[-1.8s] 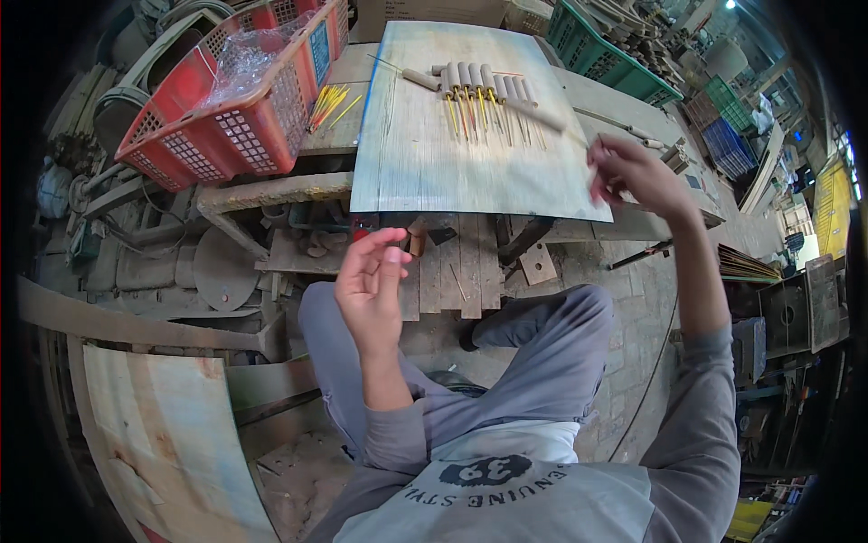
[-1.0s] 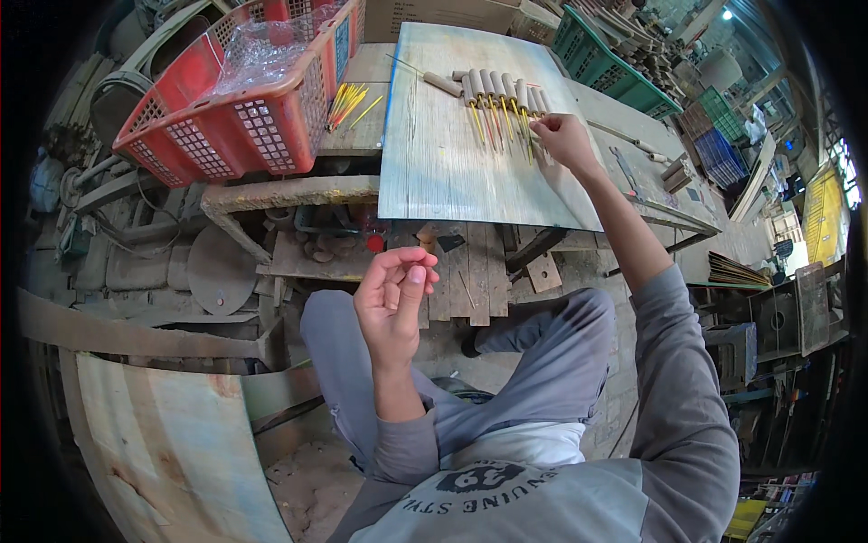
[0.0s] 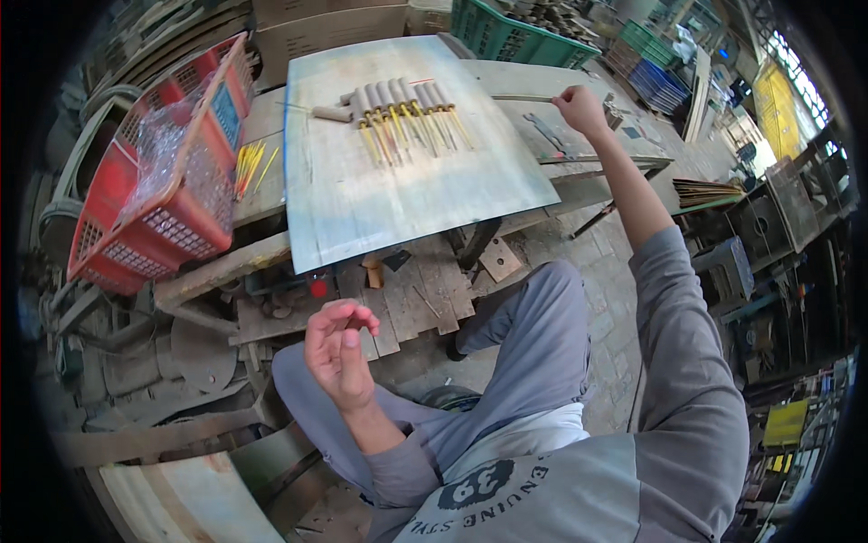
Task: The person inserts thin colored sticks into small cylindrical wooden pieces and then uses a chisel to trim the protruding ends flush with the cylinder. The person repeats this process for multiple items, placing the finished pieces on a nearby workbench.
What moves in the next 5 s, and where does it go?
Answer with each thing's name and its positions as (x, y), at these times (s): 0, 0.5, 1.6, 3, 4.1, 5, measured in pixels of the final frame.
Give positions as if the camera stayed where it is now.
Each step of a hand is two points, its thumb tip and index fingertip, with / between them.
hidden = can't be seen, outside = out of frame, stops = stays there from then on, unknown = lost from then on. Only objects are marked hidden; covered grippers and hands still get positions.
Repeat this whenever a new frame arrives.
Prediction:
hollow wooden cylinder: hidden hidden (333, 342) (291, 337) (291, 330) (427, 351)
thin red and yellow stick: hidden hidden hidden hidden (270, 126) (551, 327)
left hand: (352, 331)/(346, 307) (339, 346)/(335, 319) (361, 343)/(319, 319) (303, 346)/(261, 322) (305, 337)/(253, 313) (443, 373)/(427, 321)
right hand: (550, 100)/(556, 103) (560, 99)/(558, 100) (358, 339)/(329, 322) (270, 135)/(262, 136) (284, 121)/(280, 120) (501, 345)/(517, 324)

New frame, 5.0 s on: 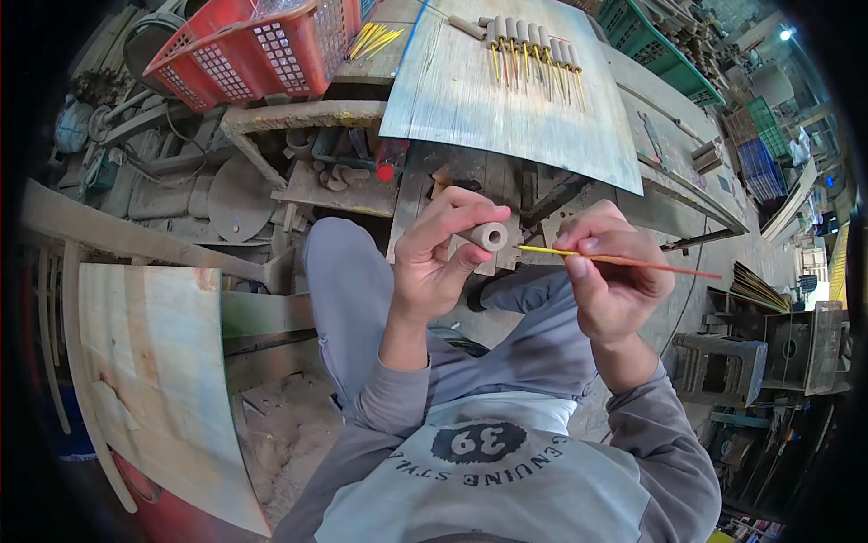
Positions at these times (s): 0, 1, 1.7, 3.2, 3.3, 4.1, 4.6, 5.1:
hollow wooden cylinder: (486, 238) (501, 251) (498, 248) (475, 260) (473, 256) (488, 238) hidden hidden
thin red and yellow stick: (617, 261) (591, 291) (589, 263) (568, 265) (557, 252) (539, 219) (566, 232) (587, 259)
flat dark metal chisel blade: (651, 137) (651, 137) (651, 137) (651, 137) (651, 137) (654, 135) (724, 245) (747, 247)
left hand: (492, 264)/(498, 211) (500, 273)/(514, 227) (502, 251)/(506, 232) (497, 262)/(487, 248) (492, 254)/(484, 240) (504, 237)/(496, 231) (517, 241)/(507, 236) (534, 257)/(526, 250)
right hand: (563, 258)/(588, 242) (538, 269)/(551, 251) (531, 257)/(539, 239) (510, 267)/(517, 249) (507, 267)/(511, 241) (657, 146)/(665, 149) (679, 234)/(694, 259) (678, 213)/(688, 251)

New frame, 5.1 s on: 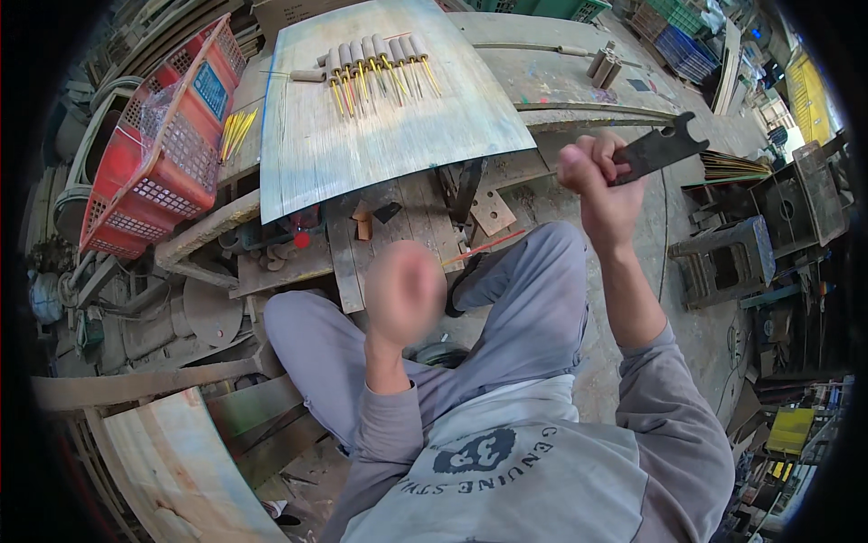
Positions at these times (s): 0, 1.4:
flat dark metal chisel blade: (654, 151) (531, 227)
right hand: (552, 155)/(590, 187) (538, 173)/(569, 195)

